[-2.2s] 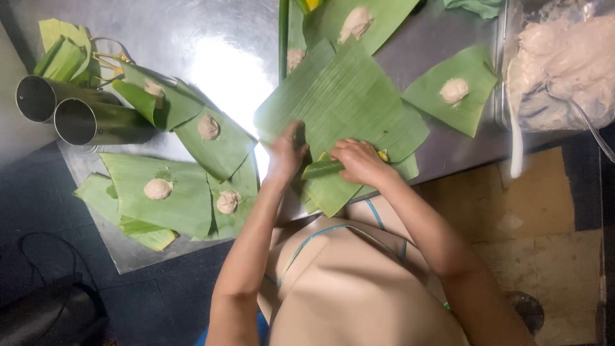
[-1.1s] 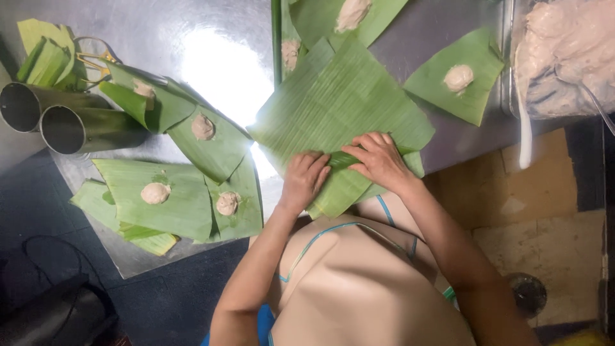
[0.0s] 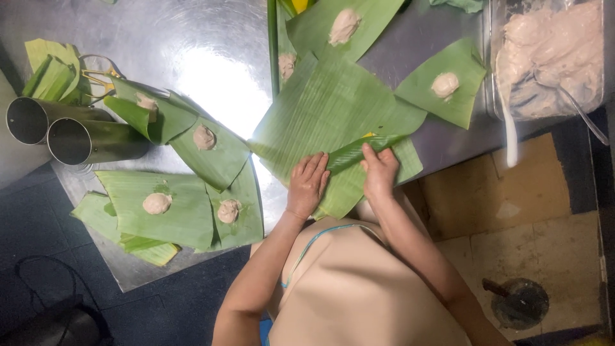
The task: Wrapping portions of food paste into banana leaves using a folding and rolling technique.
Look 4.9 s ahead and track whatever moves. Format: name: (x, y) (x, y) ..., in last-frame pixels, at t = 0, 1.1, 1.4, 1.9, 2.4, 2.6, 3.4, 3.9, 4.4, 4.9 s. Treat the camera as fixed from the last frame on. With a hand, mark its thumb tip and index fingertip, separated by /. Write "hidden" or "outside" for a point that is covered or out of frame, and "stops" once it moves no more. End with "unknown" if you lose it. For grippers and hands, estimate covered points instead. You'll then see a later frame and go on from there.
folded banana leaf parcel: (350, 154) (331, 151) (333, 144) (336, 140) (335, 143) (332, 146) (336, 140) stops
left hand: (328, 171)/(328, 156) (314, 175)/(315, 177) (309, 154)/(312, 158) (326, 171)/(327, 150) (319, 168)/(294, 152) (318, 162)/(304, 172) (316, 156)/(317, 138) (324, 161)/(316, 139) (338, 181)/(341, 137) (332, 163)/(334, 147)
right hand: (367, 149)/(373, 146) (331, 175)/(332, 149) (333, 174)/(334, 147) (336, 177)/(336, 151) (336, 173)/(341, 142) (336, 168)/(341, 141) (334, 169)/(340, 144) (334, 170)/(340, 143) (337, 166)/(337, 149) (340, 162)/(340, 145)

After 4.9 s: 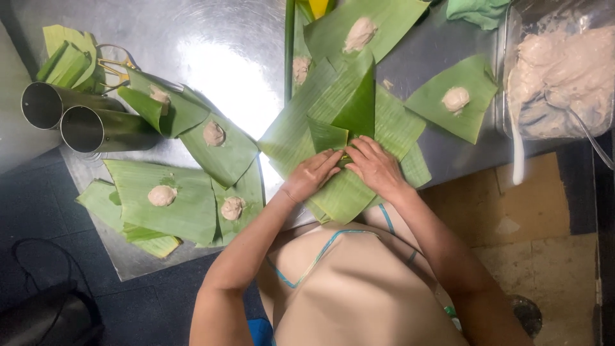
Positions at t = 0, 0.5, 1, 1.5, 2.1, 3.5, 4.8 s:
folded banana leaf parcel: (347, 142) (343, 138) (346, 136) (350, 142) (350, 135) (346, 134) (345, 120)
left hand: (340, 167)/(343, 151) (336, 174)/(324, 147) (348, 164)/(341, 137) (342, 161)/(341, 145) (339, 142)/(337, 137) (326, 132)/(325, 122) (338, 114)/(326, 124)
right hand: (346, 166)/(348, 150) (348, 169)/(339, 151) (342, 165)/(343, 155) (351, 159)/(361, 138) (367, 147)/(368, 138) (367, 127)/(369, 127) (358, 130)/(358, 120)

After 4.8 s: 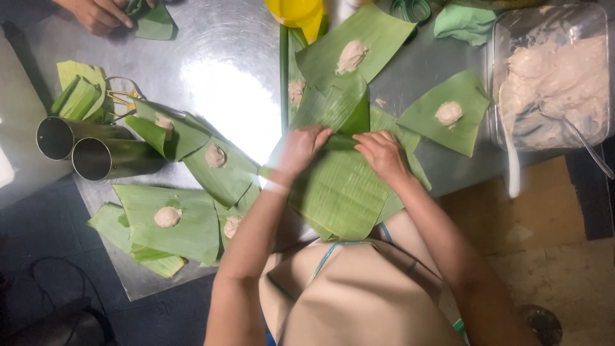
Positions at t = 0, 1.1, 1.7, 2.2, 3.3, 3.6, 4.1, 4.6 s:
folded banana leaf parcel: (342, 138) (333, 135) (332, 135) (333, 146) (344, 151) stops
left hand: (334, 133)/(324, 142) (329, 154)/(326, 124) (328, 155)/(325, 123) (314, 137)/(316, 131) (345, 134)/(345, 131) (350, 130)/(344, 124) (334, 132)/(338, 123) (333, 160)/(331, 143)
right hand: (356, 147)/(355, 137) (339, 148)/(336, 123) (341, 148)/(338, 126) (344, 157)/(338, 136) (333, 167)/(330, 153) (332, 167)/(332, 159) (332, 166)/(333, 153) (353, 165)/(356, 142)

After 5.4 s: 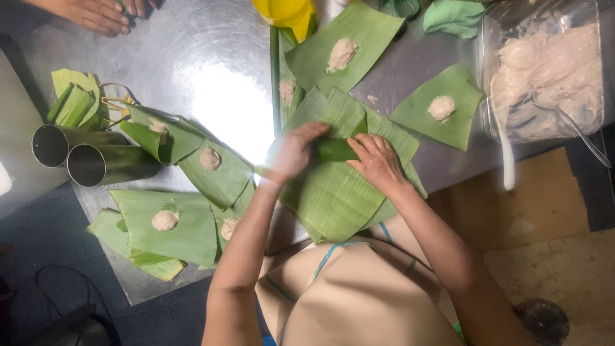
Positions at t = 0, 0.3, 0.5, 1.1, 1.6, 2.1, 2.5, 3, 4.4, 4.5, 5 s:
folded banana leaf parcel: (336, 149) (345, 147) (344, 137) (333, 142) (298, 182) (280, 225) (300, 188) (288, 196) (299, 193) (292, 190) (330, 181)
left hand: (302, 146)/(329, 131) (340, 157)/(343, 142) (343, 137)/(342, 132) (341, 147)/(330, 146) (303, 184)/(308, 166) (285, 246)/(286, 226) (298, 205)/(301, 173) (280, 181)/(301, 172) (287, 184)/(310, 167) (285, 182)/(302, 167) (321, 188)/(287, 151)
right hand: (349, 162)/(349, 141) (347, 159)/(348, 141) (343, 148)/(346, 130) (347, 147)/(346, 141) (332, 206)/(327, 179) (306, 258)/(314, 214) (309, 210)/(321, 182) (313, 213)/(309, 200) (311, 201)/(315, 202) (317, 210)/(311, 195) (355, 175)/(353, 164)

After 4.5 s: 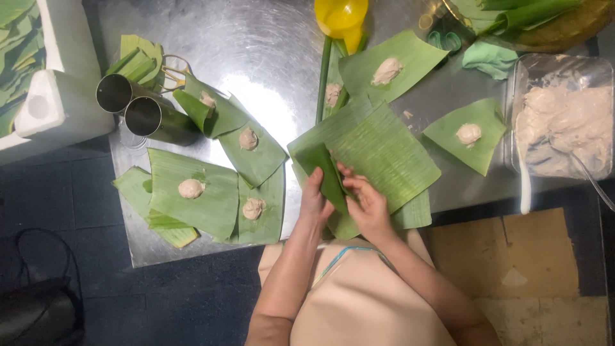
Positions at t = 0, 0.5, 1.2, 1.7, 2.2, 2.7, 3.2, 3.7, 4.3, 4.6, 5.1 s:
folded banana leaf parcel: (324, 175) (359, 174) (378, 173) (368, 176) (364, 179) (359, 177) (360, 177) (359, 177) (356, 178) (362, 176) (377, 177)
left hand: (318, 167)/(336, 157) (356, 174)/(329, 137) (356, 193)/(333, 152) (357, 179)/(361, 159) (358, 192)/(355, 169) (355, 195)/(337, 165) (354, 197)/(340, 168) (354, 195)/(338, 166) (354, 192)/(338, 164) (356, 196)/(346, 168) (356, 196)/(353, 188)
right hand: (344, 198)/(342, 182) (381, 176)/(380, 166) (395, 168)/(390, 167) (374, 170)/(373, 167) (367, 163)/(373, 164) (335, 156)/(345, 132) (333, 158)/(342, 136) (332, 161)/(338, 135) (330, 161)/(336, 136) (405, 164)/(422, 152) (371, 184)/(373, 176)

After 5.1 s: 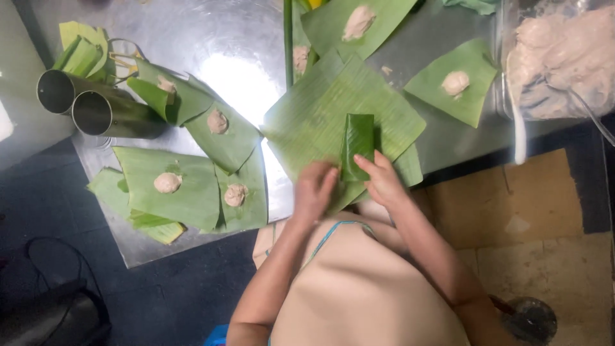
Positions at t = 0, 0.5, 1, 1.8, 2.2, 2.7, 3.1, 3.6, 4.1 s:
folded banana leaf parcel: (358, 147) (323, 142) (312, 139) (284, 128) (280, 126) (274, 128) (294, 113) (319, 136) (310, 144)
thin rubber band: hidden hidden hidden hidden outside outside (330, 83) hidden hidden
left hand: (337, 171)/(334, 163) (311, 154)/(319, 149) (310, 151)/(312, 147) (272, 131)/(272, 120) (269, 128)/(271, 117) (264, 129)/(275, 120) (282, 111)/(288, 99) (310, 137)/(318, 129) (296, 144)/(300, 131)
right hand: (353, 155)/(355, 146) (327, 161)/(331, 151) (313, 164)/(318, 166) outside outside outside (339, 85)/(328, 52) (328, 140)/(330, 94) (362, 118)/(368, 54)

